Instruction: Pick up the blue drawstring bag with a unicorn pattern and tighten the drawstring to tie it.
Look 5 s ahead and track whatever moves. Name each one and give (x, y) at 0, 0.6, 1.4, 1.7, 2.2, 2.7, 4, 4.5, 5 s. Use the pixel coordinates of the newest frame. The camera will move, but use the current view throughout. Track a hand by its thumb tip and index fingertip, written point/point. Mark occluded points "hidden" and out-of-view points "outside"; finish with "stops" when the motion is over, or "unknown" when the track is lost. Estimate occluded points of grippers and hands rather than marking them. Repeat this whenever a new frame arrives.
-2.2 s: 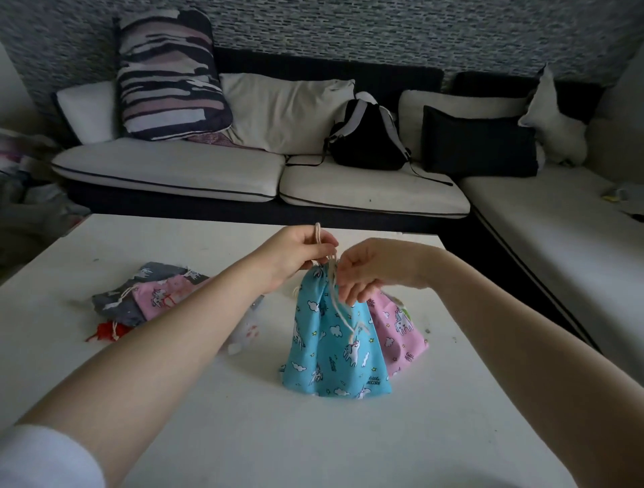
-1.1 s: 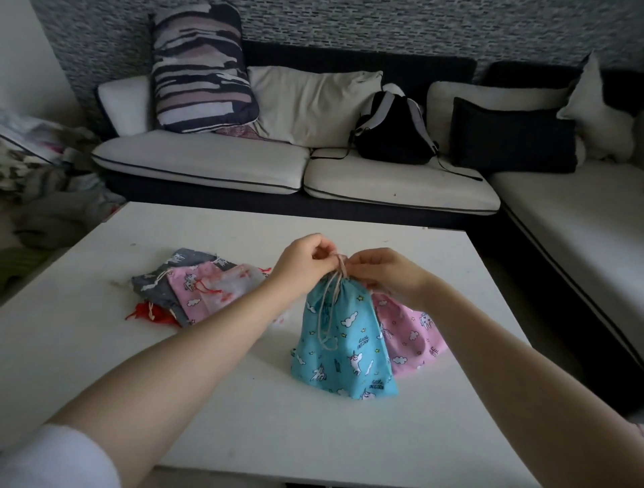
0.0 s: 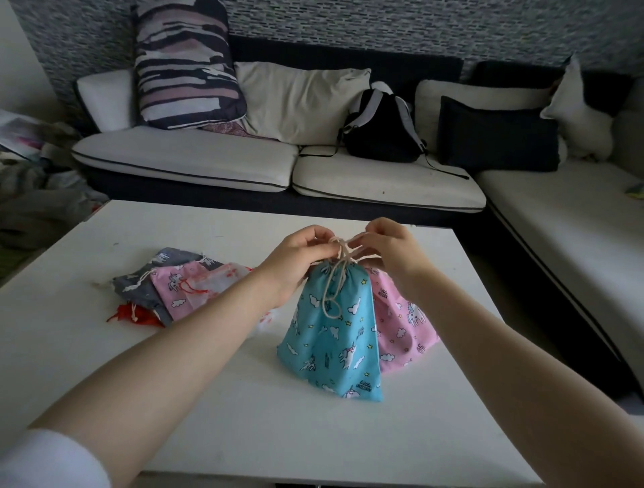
blue unicorn drawstring bag: (333, 337) (331, 330) (333, 351) (330, 356) (330, 341) stops
left hand: (341, 247)/(337, 245) (312, 235)/(314, 241) (301, 278)/(292, 304) (311, 267)/(316, 280) (325, 257)/(332, 262) (316, 260)/(318, 272) (315, 259)/(319, 281) (312, 273)/(314, 277) (311, 259)/(312, 254)
right hand: (359, 243)/(364, 240) (409, 210)/(385, 223) (370, 265)/(362, 278) (318, 299)/(322, 304) (330, 235)/(325, 277) (339, 252)/(338, 255) (314, 267)/(304, 255) (314, 271)/(313, 258) (320, 266)/(320, 274)

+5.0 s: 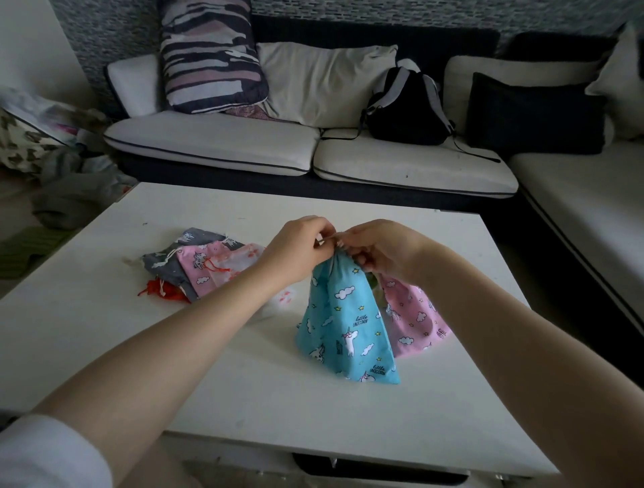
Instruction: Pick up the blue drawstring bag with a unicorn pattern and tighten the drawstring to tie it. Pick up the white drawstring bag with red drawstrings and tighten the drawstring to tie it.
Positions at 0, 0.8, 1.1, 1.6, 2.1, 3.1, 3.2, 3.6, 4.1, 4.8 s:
blue unicorn drawstring bag: (345, 322) (344, 321) (341, 318) (344, 320) (379, 300) stops
white bag with red drawstrings: (241, 264) (241, 264) (241, 264) (241, 264) (241, 264) (264, 272) (265, 275) (282, 264) (326, 317) (342, 360)
left hand: (331, 237)/(332, 232) (309, 231)/(313, 216) (306, 233)/(310, 229) (319, 220)/(334, 250) (329, 277)/(337, 257) (270, 297)/(290, 286) (269, 294)/(288, 288) (288, 244)/(277, 247) (285, 249)/(308, 257) (338, 227)/(334, 257)
right hand: (340, 244)/(339, 251) (366, 246)/(354, 236) (363, 251)/(356, 238) (350, 239)/(350, 238) (364, 297)/(366, 257) (283, 280)/(285, 281) (279, 282)/(287, 281) (305, 279)/(298, 267) (389, 249)/(371, 258) (325, 271)/(327, 285)

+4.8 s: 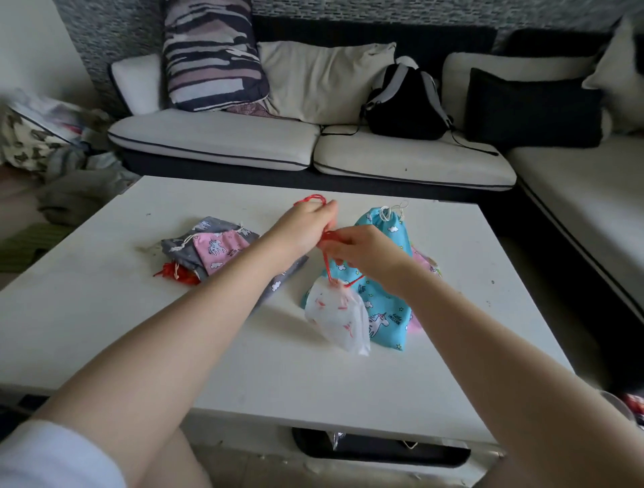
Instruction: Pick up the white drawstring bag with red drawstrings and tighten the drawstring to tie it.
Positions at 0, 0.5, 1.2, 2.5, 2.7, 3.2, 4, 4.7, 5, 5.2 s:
white bag with red drawstrings: (338, 314) (345, 315) (327, 295) (340, 305) (330, 300) (332, 284) (333, 290) (349, 294) (329, 302) (331, 308)
left hand: (335, 200)/(331, 227) (348, 250)/(354, 266) (352, 242)/(357, 263) (346, 243)/(353, 238) (352, 243)/(361, 236) (295, 228)/(299, 241) (335, 236)/(338, 256) (338, 241)/(338, 255) (326, 257)/(322, 273) (337, 262)/(326, 281)
right hand: (323, 242)/(325, 257) (346, 214)/(347, 230) (332, 205)/(319, 196) (343, 243)/(334, 251) (343, 235)/(338, 238) (386, 233)/(379, 234) (332, 265)/(352, 271) (360, 236)/(358, 239) (368, 211)/(362, 206) (341, 197)/(337, 190)

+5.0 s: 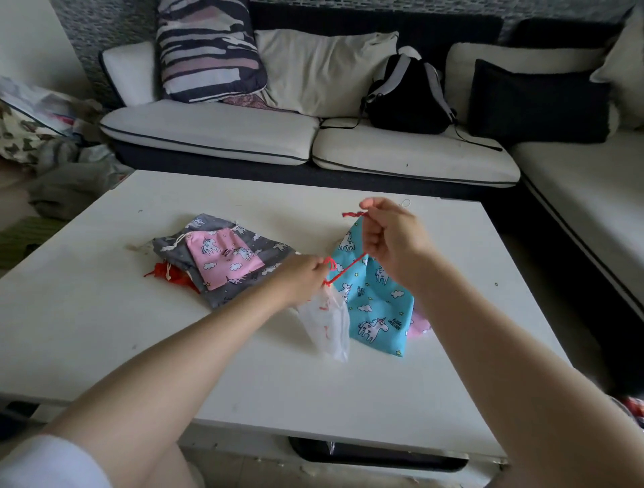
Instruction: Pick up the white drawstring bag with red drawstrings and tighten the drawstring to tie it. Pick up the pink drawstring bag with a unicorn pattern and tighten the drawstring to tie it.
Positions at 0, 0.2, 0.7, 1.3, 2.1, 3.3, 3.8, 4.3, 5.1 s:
white bag with red drawstrings: (326, 320) (328, 326) (337, 318) (332, 331) (339, 317) (340, 321) (340, 310) (366, 323) (366, 323)
left hand: (323, 261)/(320, 279) (335, 267)/(324, 287) (332, 265)/(342, 278) (326, 262)/(330, 276) (331, 275)/(333, 281) (319, 266)/(315, 269) (325, 260)/(331, 273) (319, 256)/(322, 249) (222, 258)/(227, 251)
right hand: (369, 214)/(362, 209) (340, 199)/(335, 192) (326, 256)/(322, 253) (324, 276)/(321, 265) (338, 265)/(328, 268) (351, 265)/(351, 265) (382, 261)/(386, 253) (370, 279)/(356, 257) (305, 261)/(299, 251)

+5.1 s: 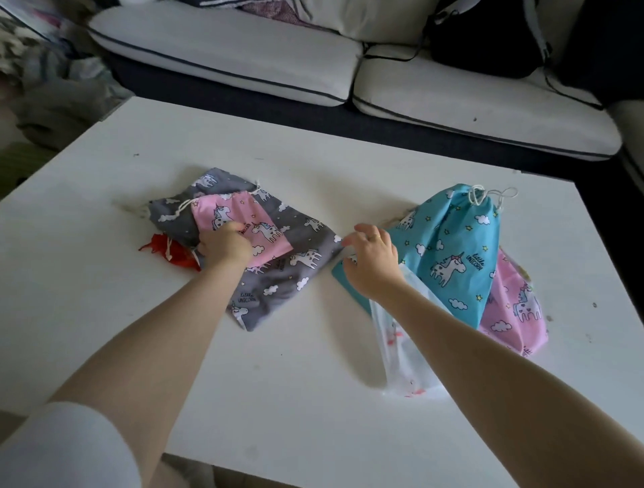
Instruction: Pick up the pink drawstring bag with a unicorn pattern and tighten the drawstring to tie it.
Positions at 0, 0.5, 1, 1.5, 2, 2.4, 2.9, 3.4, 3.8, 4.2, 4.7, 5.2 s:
small pink unicorn drawstring bag: (240, 227) (250, 232) (331, 286) (423, 361) (470, 385) (470, 425) outside outside outside (448, 466) outside outside
left hand: (238, 238)/(244, 226) (235, 231)/(250, 223) (324, 260)/(329, 249) (392, 254)/(409, 260) (342, 233)/(349, 288) (372, 245)/(370, 298) (482, 280)/(515, 323) (431, 340)/(450, 378) (441, 304)/(445, 343) (428, 321)/(449, 334) (456, 337)/(464, 325) (466, 335)/(486, 347)
right hand: (350, 255)/(341, 239) (337, 247)/(323, 243) (368, 225)/(338, 245) (454, 279)/(438, 284) (581, 290)/(593, 315) (562, 272)/(531, 302) (488, 268)/(486, 313) (528, 218)/(531, 293) (460, 291)/(430, 304) (437, 332)/(418, 322) (444, 321)/(439, 355) (439, 301)/(436, 314)

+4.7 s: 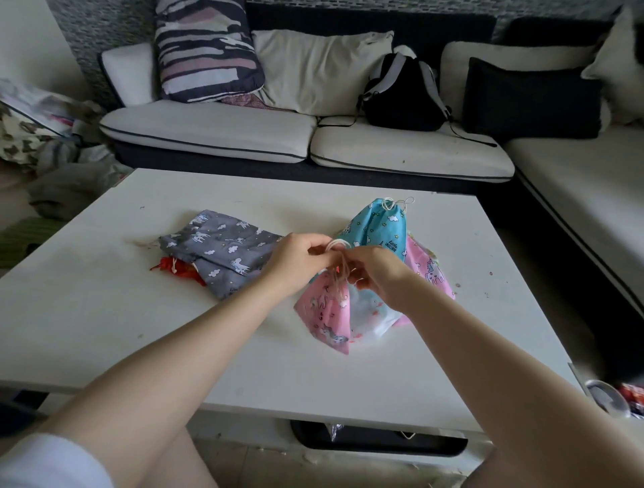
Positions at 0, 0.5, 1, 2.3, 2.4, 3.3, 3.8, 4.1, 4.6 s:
small pink unicorn drawstring bag: (327, 310) (333, 312) (333, 300) (343, 308) (345, 306) (340, 326) (340, 322) (339, 314) (340, 315)
left hand: (344, 256)/(348, 250) (347, 253)/(355, 255) (307, 246)/(320, 245) (348, 257)/(357, 263) (350, 253)/(357, 263) (341, 267)/(335, 283) (340, 265)/(333, 280) (334, 263)/(338, 275) (337, 267)/(349, 265)
right hand: (343, 255)/(338, 269) (340, 246)/(338, 251) (371, 239)/(368, 244) (340, 240)/(358, 263) (337, 236)/(363, 252) (346, 231)/(328, 242) (344, 246)/(339, 226) (347, 265)/(347, 267) (330, 272)/(323, 258)

